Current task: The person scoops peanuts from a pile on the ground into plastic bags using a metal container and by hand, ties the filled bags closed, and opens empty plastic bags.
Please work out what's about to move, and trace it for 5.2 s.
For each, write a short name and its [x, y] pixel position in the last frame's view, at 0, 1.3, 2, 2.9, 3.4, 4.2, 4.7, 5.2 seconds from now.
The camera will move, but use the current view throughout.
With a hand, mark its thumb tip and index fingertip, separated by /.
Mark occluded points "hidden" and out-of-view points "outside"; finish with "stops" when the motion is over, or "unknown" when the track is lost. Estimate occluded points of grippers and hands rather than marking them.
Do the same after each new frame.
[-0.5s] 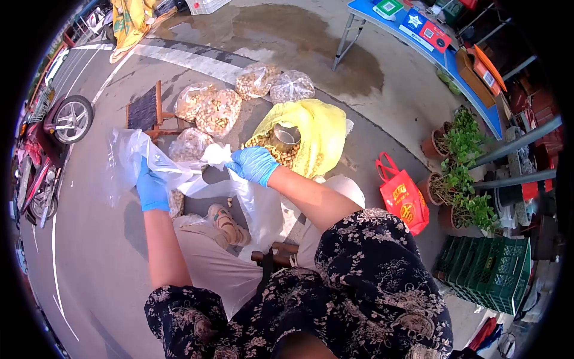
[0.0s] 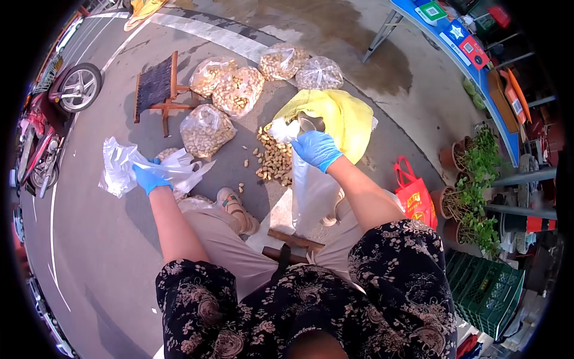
single translucent plastic bag: [152, 169] [367, 157] [264, 127] [263, 94] [270, 112] [280, 131] [285, 139] [277, 132]
bundle of white plastic bags: [309, 180] [393, 196] [381, 177] stops
left hand: [133, 162]/[141, 156] [368, 142]/[369, 141] [236, 108]/[241, 102] [219, 101]/[230, 100] [236, 102]/[246, 101] [249, 97]/[260, 103] [267, 111]/[270, 112] [262, 112]/[264, 116]
right hand: [293, 144]/[302, 146] [403, 162]/[396, 161] [283, 104]/[284, 106] [304, 88]/[304, 95] [292, 84]/[281, 102] [271, 122]/[271, 125] [272, 119]/[273, 121] [269, 114]/[272, 117]

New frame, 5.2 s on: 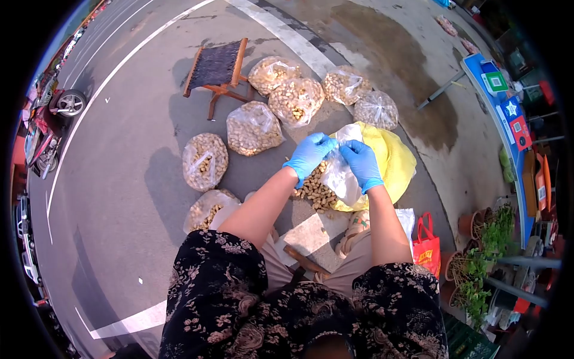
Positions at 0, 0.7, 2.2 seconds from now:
single translucent plastic bag: [342, 167] [341, 135] [280, 111]
left hand: [334, 142]/[333, 145] [256, 97]/[261, 101] [238, 119]/[243, 119]
right hand: [340, 147]/[342, 150] [424, 134]/[422, 143] [357, 155]/[362, 149]

